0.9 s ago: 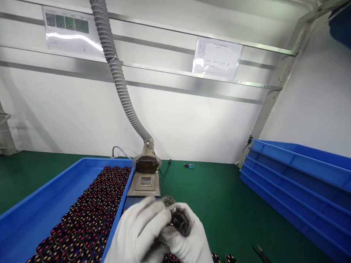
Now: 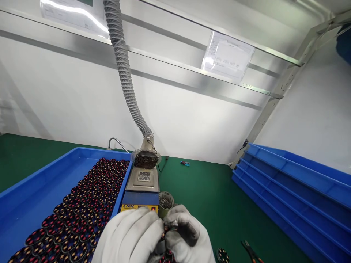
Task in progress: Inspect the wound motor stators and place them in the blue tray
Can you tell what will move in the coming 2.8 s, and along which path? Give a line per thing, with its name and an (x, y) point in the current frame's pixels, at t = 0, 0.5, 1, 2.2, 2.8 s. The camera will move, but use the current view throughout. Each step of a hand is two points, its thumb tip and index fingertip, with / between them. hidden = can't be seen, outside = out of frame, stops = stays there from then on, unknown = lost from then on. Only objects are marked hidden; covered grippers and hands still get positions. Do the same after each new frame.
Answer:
wound motor stator with metal ring: (166, 232) (160, 227) (154, 233) (148, 223) (158, 232)
left hand: (153, 249)/(156, 223) (150, 239)/(156, 218) (139, 219)/(148, 223) (140, 229)/(144, 212) (151, 249)/(157, 215)
right hand: (170, 231)/(165, 227) (167, 226)/(163, 208) (158, 227)/(149, 212) (154, 225)/(148, 211) (161, 218)/(155, 214)

